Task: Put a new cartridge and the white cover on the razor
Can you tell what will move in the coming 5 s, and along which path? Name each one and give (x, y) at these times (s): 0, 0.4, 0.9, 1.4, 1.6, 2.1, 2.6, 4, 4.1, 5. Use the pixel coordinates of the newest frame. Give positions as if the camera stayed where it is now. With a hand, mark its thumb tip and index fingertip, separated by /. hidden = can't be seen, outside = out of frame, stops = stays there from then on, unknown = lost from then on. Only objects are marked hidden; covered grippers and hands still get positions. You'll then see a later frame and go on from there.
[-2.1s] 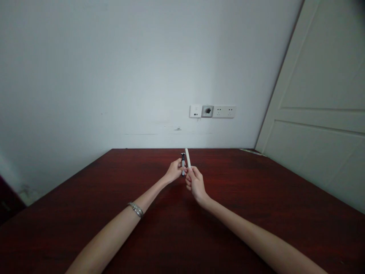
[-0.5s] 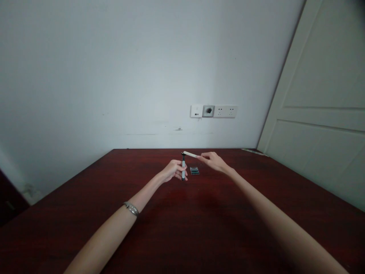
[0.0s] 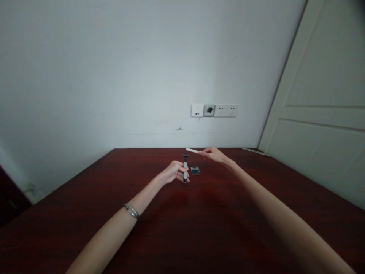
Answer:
black and silver razor handle: (185, 169) (185, 167) (184, 167) (183, 167) (183, 166) (183, 166) (185, 169) (181, 161) stops
white toothbrush: (201, 153) (198, 154) (197, 154) (198, 154) (198, 154) (199, 154) (201, 150) (197, 167) stops
left hand: (189, 170)/(188, 170) (189, 169)/(187, 169) (189, 168)/(186, 169) (188, 169)/(186, 168) (187, 168)/(186, 168) (187, 168)/(185, 168) (189, 171)/(187, 170) (181, 166)/(184, 166) stops
right hand: (199, 153)/(206, 161) (196, 153)/(203, 161) (196, 153)/(203, 160) (197, 153)/(203, 160) (197, 154)/(203, 161) (199, 153)/(203, 161) (198, 151)/(204, 159) (201, 170)/(192, 166) (201, 171)/(192, 165) (197, 167)/(193, 170)

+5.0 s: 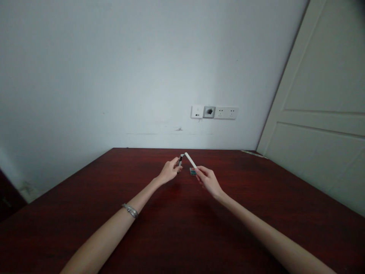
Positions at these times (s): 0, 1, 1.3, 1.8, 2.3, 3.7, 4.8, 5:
white toothbrush: (196, 167) (193, 168) (191, 173) (203, 165) (202, 168) (195, 183) stops
right hand: (196, 168)/(192, 171) (194, 168)/(189, 171) (193, 172)/(188, 175) (202, 163)/(197, 164) (199, 167)/(197, 166) (195, 183)/(192, 181) (194, 171)/(193, 172) (194, 171)/(193, 172)

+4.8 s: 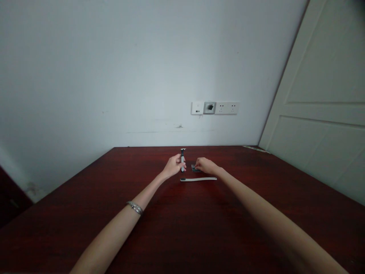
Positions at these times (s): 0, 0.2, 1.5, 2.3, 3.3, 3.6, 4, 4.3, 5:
black and silver razor handle: (183, 160) (183, 160) (181, 160) (182, 161) (179, 159) (183, 166) (186, 169) stops
razor blade cartridge: (194, 166) (194, 166) (192, 162) (188, 166) (190, 158) (189, 155) (188, 157) stops
left hand: (185, 164)/(184, 161) (185, 164)/(184, 161) (183, 163)/(183, 160) (185, 164)/(185, 162) (184, 162)/(181, 160) (189, 171)/(185, 165) (193, 177)/(188, 172) stops
right hand: (196, 168)/(195, 169) (196, 168)/(195, 169) (193, 162)/(192, 165) (188, 165)/(187, 167) (193, 159)/(192, 157) (193, 157)/(192, 155) (191, 159)/(189, 156) stops

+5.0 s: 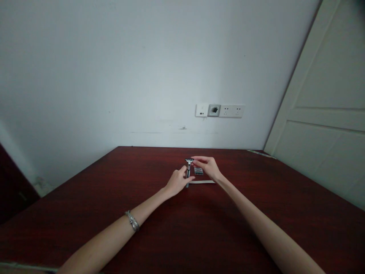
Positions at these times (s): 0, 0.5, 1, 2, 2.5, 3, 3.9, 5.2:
black and silver razor handle: (188, 173) (188, 173) (188, 175) (188, 174) (187, 169) (184, 161) (186, 169) (185, 171)
razor blade cartridge: (190, 160) (189, 161) (188, 160) (189, 160) (189, 156) (181, 148) (185, 160) (182, 163)
razor blade cartridge: hidden hidden hidden hidden hidden hidden (177, 171) (182, 159)
left hand: (194, 178)/(190, 175) (194, 176)/(193, 176) (195, 175)/(192, 179) (194, 173)/(192, 178) (192, 168)/(191, 169) (188, 159)/(187, 155) (177, 172)/(178, 162) (183, 162)/(183, 156)
right hand: (194, 161)/(191, 158) (193, 162)/(190, 159) (192, 162)/(190, 159) (193, 162)/(190, 159) (197, 159)/(195, 155) (186, 170)/(190, 174) (184, 174)/(188, 173) (196, 161)/(194, 161)

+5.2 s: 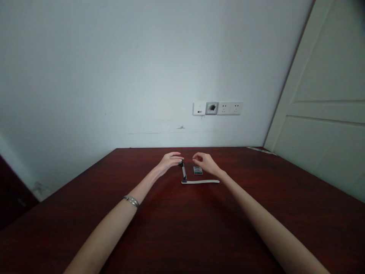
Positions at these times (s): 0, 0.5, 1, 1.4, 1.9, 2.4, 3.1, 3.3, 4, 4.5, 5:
razor blade cartridge: (181, 158) (185, 157) (184, 155) (186, 155) (186, 155) (195, 162) (197, 168) (197, 168) (197, 168) hidden hidden
left hand: (181, 161)/(181, 155) (181, 156)/(185, 155) (181, 155)/(185, 154) (182, 156)/(186, 155) (182, 156)/(186, 154) (168, 150)/(170, 148) (168, 150)/(170, 148) (169, 150)/(169, 149) (169, 151)/(169, 150) (166, 150)/(167, 150) (170, 157)/(170, 156)
right hand: (194, 160)/(193, 160) (190, 161)/(187, 157) (189, 158)/(187, 156) (189, 158)/(188, 156) (189, 158)/(188, 156) (197, 164)/(197, 165) (200, 169)/(200, 169) (200, 169)/(200, 170) (200, 167)/(200, 168) (193, 169)/(193, 170) (182, 171)/(183, 167)

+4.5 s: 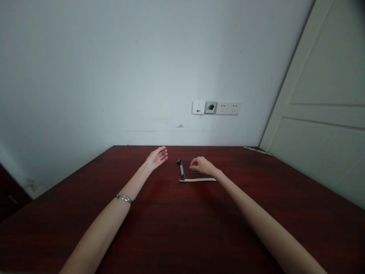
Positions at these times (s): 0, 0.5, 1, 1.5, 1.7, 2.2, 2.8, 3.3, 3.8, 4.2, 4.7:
black and silver razor handle: (181, 169) (181, 169) (183, 163) (235, 161) (246, 166) (246, 170) (247, 171) stops
white toothbrush: (198, 180) (198, 180) (198, 180) (198, 180) (198, 179) (200, 178) (204, 171) (211, 170) (261, 171) (262, 178) (262, 178)
razor blade cartridge: (179, 161) (178, 162) (179, 156) (229, 153) (240, 159) (240, 163) stops
left hand: (165, 148)/(165, 149) (168, 155)/(168, 154) (177, 179)/(177, 171) (191, 177)/(189, 175) (196, 179)/(194, 178) (198, 179)/(197, 180) (201, 173)/(200, 173) (209, 171)/(208, 167) (197, 170)/(196, 160) (196, 172)/(197, 163) (194, 171)/(197, 163)
right hand: (191, 167)/(191, 168) (180, 169)/(181, 165) (181, 165)/(183, 162) (233, 162)/(233, 161) (245, 168)/(245, 167) (245, 171)/(245, 171) (231, 168)/(229, 164) (219, 176)/(219, 178) (258, 173)/(259, 176) (263, 181)/(263, 183) (261, 181)/(262, 183)

